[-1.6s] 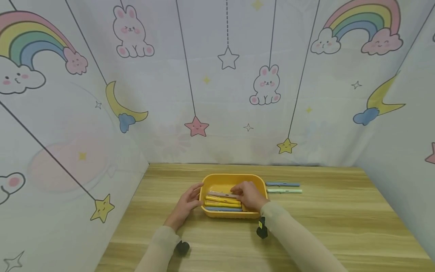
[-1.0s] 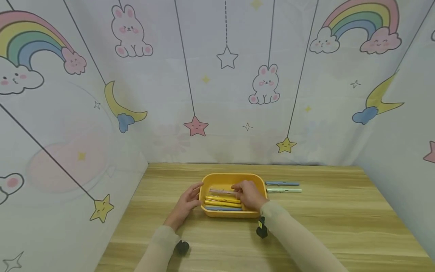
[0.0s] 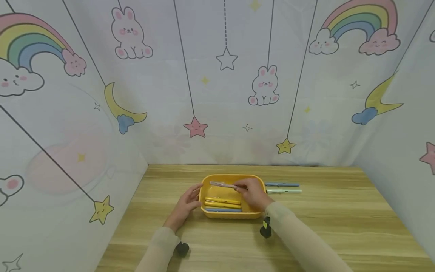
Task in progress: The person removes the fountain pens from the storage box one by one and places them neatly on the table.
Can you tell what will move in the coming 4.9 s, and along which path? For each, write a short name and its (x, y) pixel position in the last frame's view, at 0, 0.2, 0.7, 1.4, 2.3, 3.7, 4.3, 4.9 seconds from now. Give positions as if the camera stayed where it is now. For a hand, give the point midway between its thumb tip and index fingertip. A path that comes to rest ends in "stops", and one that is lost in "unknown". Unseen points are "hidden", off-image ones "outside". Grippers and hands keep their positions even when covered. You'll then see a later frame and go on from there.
pink fountain pen: (228, 186) (229, 185) (230, 183) (235, 184) (252, 181) (284, 185) (286, 193) (287, 198)
right hand: (230, 186) (231, 185) (233, 180) (239, 182) (257, 179) (289, 184) (292, 190) (290, 195)

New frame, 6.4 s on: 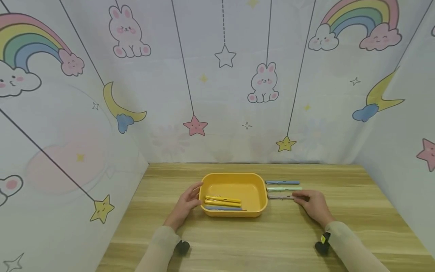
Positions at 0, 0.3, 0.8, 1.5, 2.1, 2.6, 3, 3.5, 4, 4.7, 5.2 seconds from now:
right hand: (288, 195) (288, 195) (288, 194) (289, 194) (286, 190) (277, 186) (266, 183) (251, 180) (237, 181) (228, 187) (226, 194)

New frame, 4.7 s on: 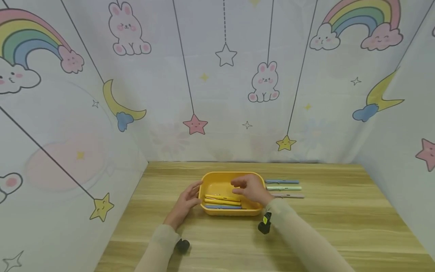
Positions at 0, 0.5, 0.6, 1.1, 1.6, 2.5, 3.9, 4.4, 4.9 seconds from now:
yellow fountain pen: (224, 197) (224, 197) (224, 197) (224, 197) (224, 197) (224, 188) (227, 183) (232, 182) (239, 182)
right hand: (228, 186) (226, 193) (226, 194) (227, 195) (227, 194) (229, 190) (231, 181) (237, 180) (244, 179)

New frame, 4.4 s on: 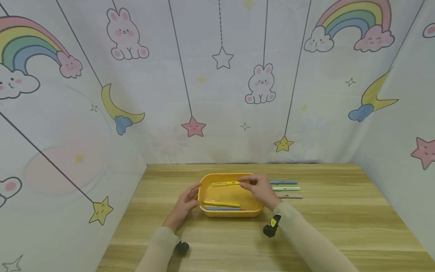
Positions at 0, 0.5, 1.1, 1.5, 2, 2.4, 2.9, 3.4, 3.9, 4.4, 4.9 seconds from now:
yellow fountain pen: (230, 184) (238, 183) (247, 182) (259, 183) (273, 185) (283, 190) (290, 197) (288, 203) (286, 205) stops
right hand: (235, 181) (242, 180) (253, 179) (264, 181) (278, 183) (287, 188) (294, 194) (292, 200) (290, 203) stops

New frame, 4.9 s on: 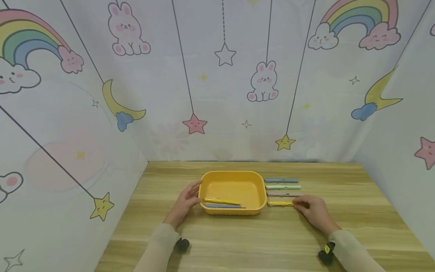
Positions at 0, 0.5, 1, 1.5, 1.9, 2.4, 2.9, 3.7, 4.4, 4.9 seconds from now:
right hand: (288, 203) (287, 201) (288, 201) (288, 201) (288, 200) (290, 196) (285, 185) (257, 178) (235, 177) (229, 185)

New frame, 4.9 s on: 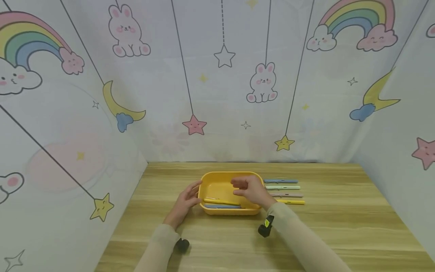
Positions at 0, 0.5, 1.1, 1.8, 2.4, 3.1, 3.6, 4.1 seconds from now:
yellow fountain pen: (222, 201) (222, 201) (222, 201) (222, 200) (225, 200) (226, 194) (225, 190) (227, 188)
right hand: (228, 186) (225, 195) (225, 200) (227, 199) (228, 197) (227, 192) (228, 188) (229, 187)

